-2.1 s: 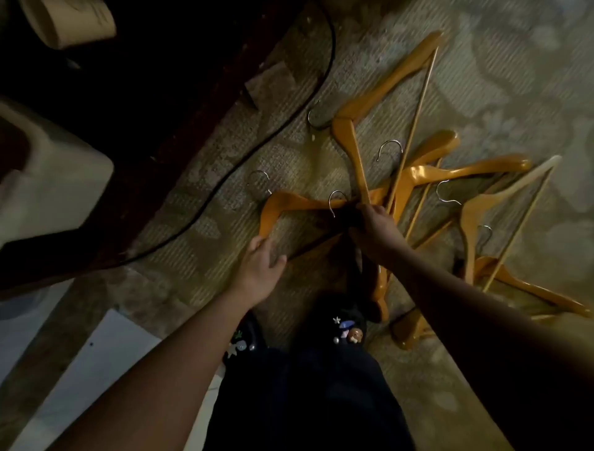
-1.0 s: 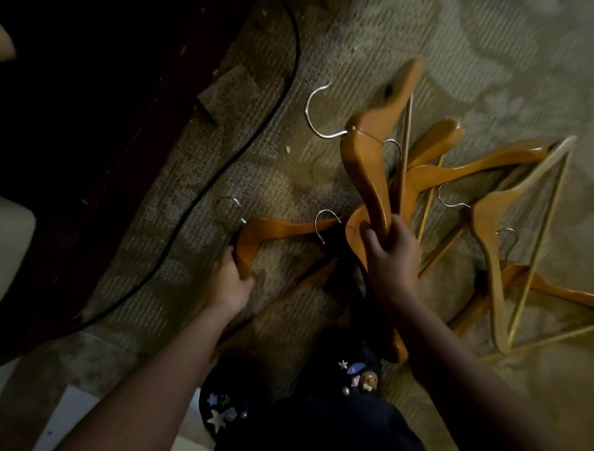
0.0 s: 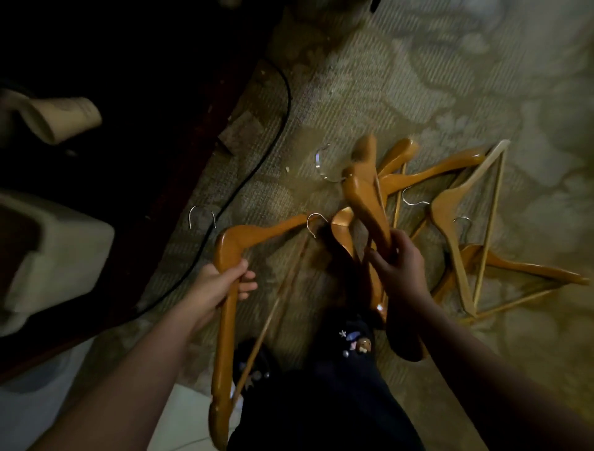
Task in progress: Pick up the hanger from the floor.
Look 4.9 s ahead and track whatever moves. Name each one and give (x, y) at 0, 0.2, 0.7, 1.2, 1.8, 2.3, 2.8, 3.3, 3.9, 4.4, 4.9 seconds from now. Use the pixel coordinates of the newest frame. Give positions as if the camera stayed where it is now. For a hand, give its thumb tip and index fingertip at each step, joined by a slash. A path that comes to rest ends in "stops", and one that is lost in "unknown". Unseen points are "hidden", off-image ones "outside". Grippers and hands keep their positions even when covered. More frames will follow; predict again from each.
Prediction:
wide-shouldered wooden hanger: (361, 186) (397, 166) hidden hidden hidden hidden hidden hidden hidden hidden hidden
slim orange wooden hanger: (232, 245) (191, 259) hidden hidden hidden hidden hidden hidden hidden hidden hidden
left hand: (246, 264)/(250, 268) (211, 287)/(211, 284) unknown
right hand: (369, 250)/(374, 233) (397, 255)/(404, 234) unknown

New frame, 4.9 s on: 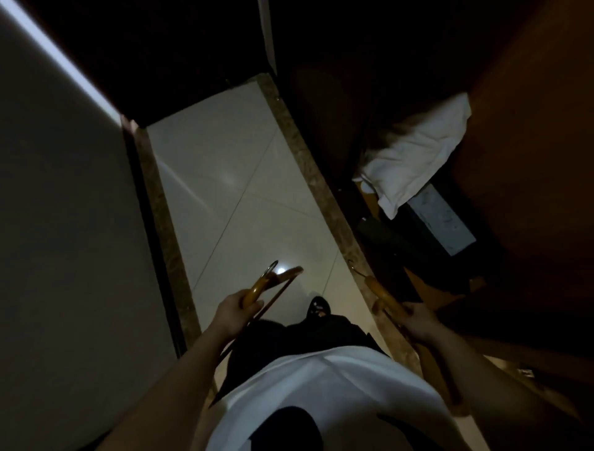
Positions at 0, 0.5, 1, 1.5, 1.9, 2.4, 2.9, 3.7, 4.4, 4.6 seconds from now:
wide-shouldered wooden hanger: (378, 289) (412, 187) (488, 72) outside outside hidden hidden hidden hidden hidden
slim orange wooden hanger: (261, 285) (285, 162) (383, 62) (525, 13) outside hidden hidden hidden hidden hidden
left hand: (261, 302)/(259, 298) (277, 178)/(280, 173) (368, 80)/(369, 70) (499, 32)/(520, 23) outside unknown
right hand: (391, 315)/(393, 311) (407, 245)/(418, 237) (478, 150)/(488, 154) outside outside unknown

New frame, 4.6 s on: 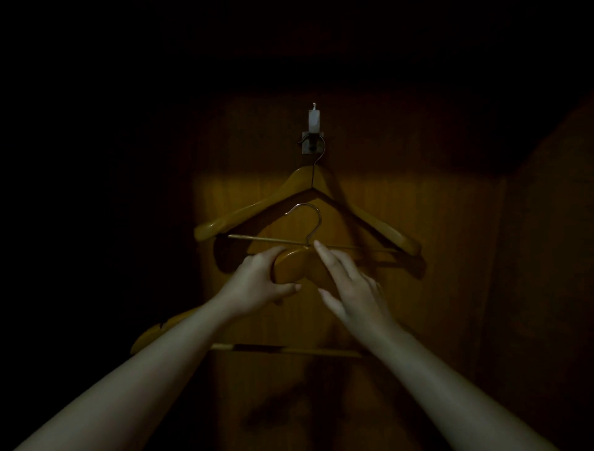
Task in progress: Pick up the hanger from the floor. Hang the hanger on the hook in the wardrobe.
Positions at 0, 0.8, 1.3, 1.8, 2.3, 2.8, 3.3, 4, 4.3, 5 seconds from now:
slim orange wooden hanger: (303, 262) (330, 159) (326, 167) (322, 176) (321, 185) hidden hidden hidden hidden hidden
left hand: (301, 287)/(299, 244) (314, 196)/(305, 151) unknown
right hand: (315, 293)/(315, 239) (343, 178)/(342, 139) unknown

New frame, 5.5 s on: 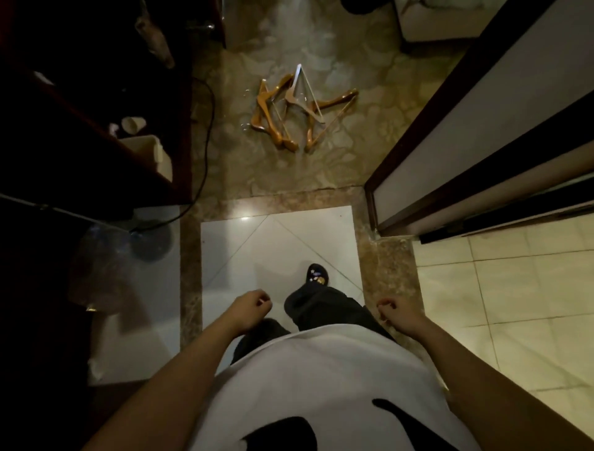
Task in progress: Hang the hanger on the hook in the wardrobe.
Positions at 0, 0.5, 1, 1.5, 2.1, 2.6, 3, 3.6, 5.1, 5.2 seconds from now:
pale thin wooden hanger: (291, 96) (291, 96) (291, 96) (291, 96) (291, 96) (291, 96) (289, 98) (294, 92) (290, 26) (284, 30)
wide-shouldered glossy wooden hanger: (264, 99) (264, 99) (264, 99) (264, 99) (264, 99) (264, 99) (261, 101) (265, 85) (233, 52) (238, 65)
left hand: (269, 301)/(268, 303) (254, 189)/(257, 193) (214, 111)/(215, 121) (280, 40)/(280, 50) (292, 65)/(292, 70) (277, 105)/(268, 103) (272, 114)/(266, 118) (275, 101)/(275, 101) (251, 75)/(261, 76) (259, 86)/(270, 88)
right hand: (382, 305)/(376, 309) (368, 179)/(364, 189) (310, 50)/(305, 50) (354, 54)/(352, 55) (322, 60)/(319, 60) (301, 100)/(301, 98) (295, 112)/(298, 100) (302, 100)/(302, 95) (310, 17)/(312, 23) (304, 16)/(310, 20)

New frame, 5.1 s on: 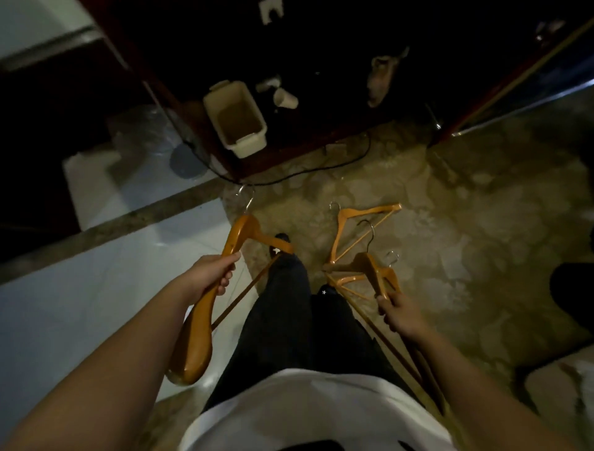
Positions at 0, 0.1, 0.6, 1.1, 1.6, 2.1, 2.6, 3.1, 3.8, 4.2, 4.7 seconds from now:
pale thin wooden hanger: (368, 265) (352, 262) (240, 254) (108, 259) (84, 223) outside outside outside outside outside outside
wide-shouldered glossy wooden hanger: (245, 229) (224, 244) (86, 317) (40, 379) (51, 385) outside outside outside outside outside outside
left hand: (240, 254)/(238, 270) (222, 272)/(221, 288) (114, 339)/(115, 357) (82, 388)/(87, 403) (88, 384)/(107, 381) outside outside outside unknown
right hand: (380, 295)/(373, 300) (370, 289)/(367, 299) (271, 266)/(274, 277) (148, 249)/(153, 256) (99, 205)/(121, 202) outside outside outside outside outside outside

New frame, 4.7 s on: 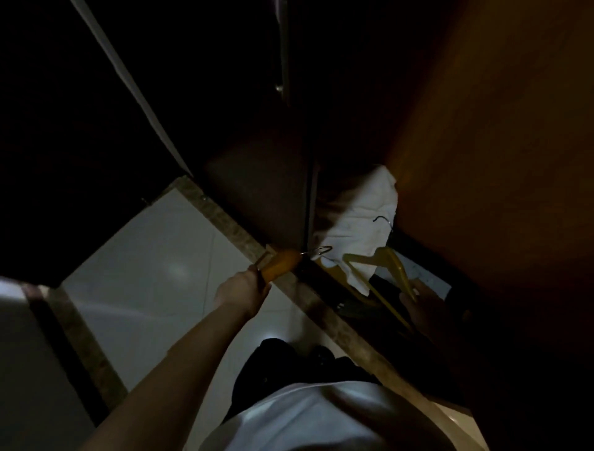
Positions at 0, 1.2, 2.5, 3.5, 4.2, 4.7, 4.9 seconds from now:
pale thin wooden hanger: (387, 258) (540, 60) hidden hidden hidden hidden hidden
wide-shouldered glossy wooden hanger: (285, 261) (409, 126) hidden hidden hidden hidden hidden
left hand: (268, 281)/(254, 278) (342, 108)/(394, 57) unknown
right hand: (400, 295)/(401, 295) (539, 155)/(531, 149) unknown

